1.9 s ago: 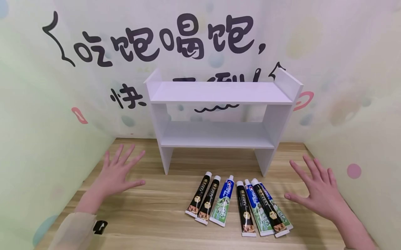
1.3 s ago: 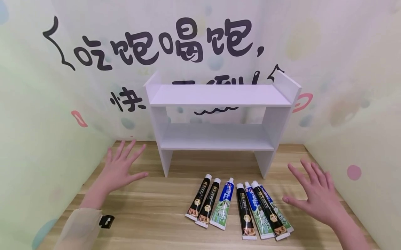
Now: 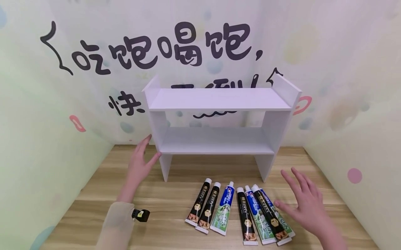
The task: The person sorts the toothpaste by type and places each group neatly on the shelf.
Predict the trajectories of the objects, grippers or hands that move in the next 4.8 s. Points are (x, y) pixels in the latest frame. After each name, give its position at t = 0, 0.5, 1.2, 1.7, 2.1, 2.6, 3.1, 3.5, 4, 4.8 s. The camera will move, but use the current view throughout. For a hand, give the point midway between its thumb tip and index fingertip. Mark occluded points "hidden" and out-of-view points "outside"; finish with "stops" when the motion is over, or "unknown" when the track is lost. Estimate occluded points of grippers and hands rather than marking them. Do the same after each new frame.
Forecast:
blue and green Crest toothpaste tube: (278, 215) (278, 215) (278, 215) (278, 215) (278, 215) (275, 210) (275, 211) (277, 211) (278, 213) (282, 207)
right hand: (277, 187) (275, 190) (276, 200) (273, 200) (273, 201) (270, 207) (269, 208) (271, 205) (271, 204) (279, 199)

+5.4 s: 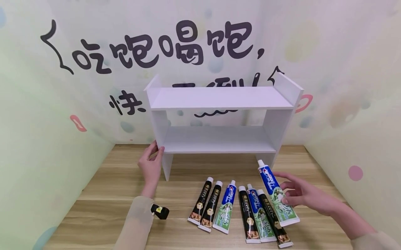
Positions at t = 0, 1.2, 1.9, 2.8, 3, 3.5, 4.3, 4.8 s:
blue and green Crest toothpaste tube: (277, 194) (247, 163) (231, 119) (205, 67) (200, 61) (184, 68) (167, 83) (168, 86)
right hand: (278, 186) (249, 155) (235, 112) (210, 63) (204, 59) (188, 64) (170, 75) (168, 84)

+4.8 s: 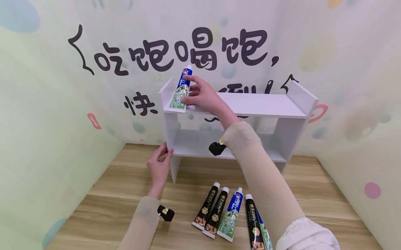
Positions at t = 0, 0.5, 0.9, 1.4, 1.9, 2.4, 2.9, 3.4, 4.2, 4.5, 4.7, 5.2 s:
blue and green Crest toothpaste tube: (182, 90) (181, 92) (179, 93) (175, 96) stops
right hand: (182, 87) (181, 90) (179, 92) (177, 96) (176, 99) (175, 100) (175, 97) (190, 97) (228, 137) (240, 153) (247, 165) (254, 185)

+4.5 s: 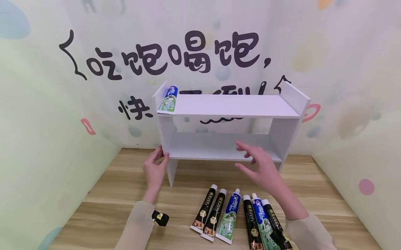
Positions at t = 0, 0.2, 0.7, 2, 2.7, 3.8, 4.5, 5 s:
blue and green Crest toothpaste tube: (263, 224) (263, 224) (263, 224) (264, 223) (256, 224) (254, 225) (256, 222) (257, 210)
right hand: (235, 154) (243, 166) (250, 186) (260, 212) (251, 212) (252, 212) (253, 210) (256, 197)

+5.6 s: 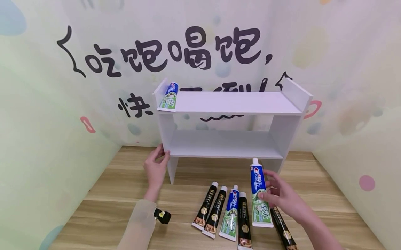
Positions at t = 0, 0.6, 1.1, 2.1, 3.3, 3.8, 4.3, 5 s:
blue and green Crest toothpaste tube: (259, 194) (259, 182) (257, 171) (256, 140) (230, 74) (215, 81) (212, 85) (212, 88)
right hand: (259, 182) (258, 171) (256, 159) (257, 127) (230, 67) (217, 74) (213, 74) (212, 85)

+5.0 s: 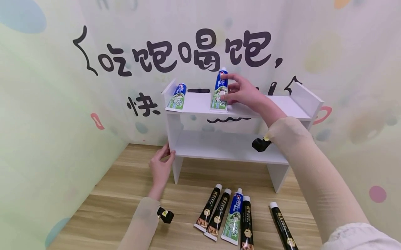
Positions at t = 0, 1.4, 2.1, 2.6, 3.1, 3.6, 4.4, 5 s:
blue and green Crest toothpaste tube: (221, 90) (220, 98) stops
right hand: (220, 86) (221, 96) (221, 97) (221, 98) (221, 99) (221, 99) (222, 98) (233, 107)

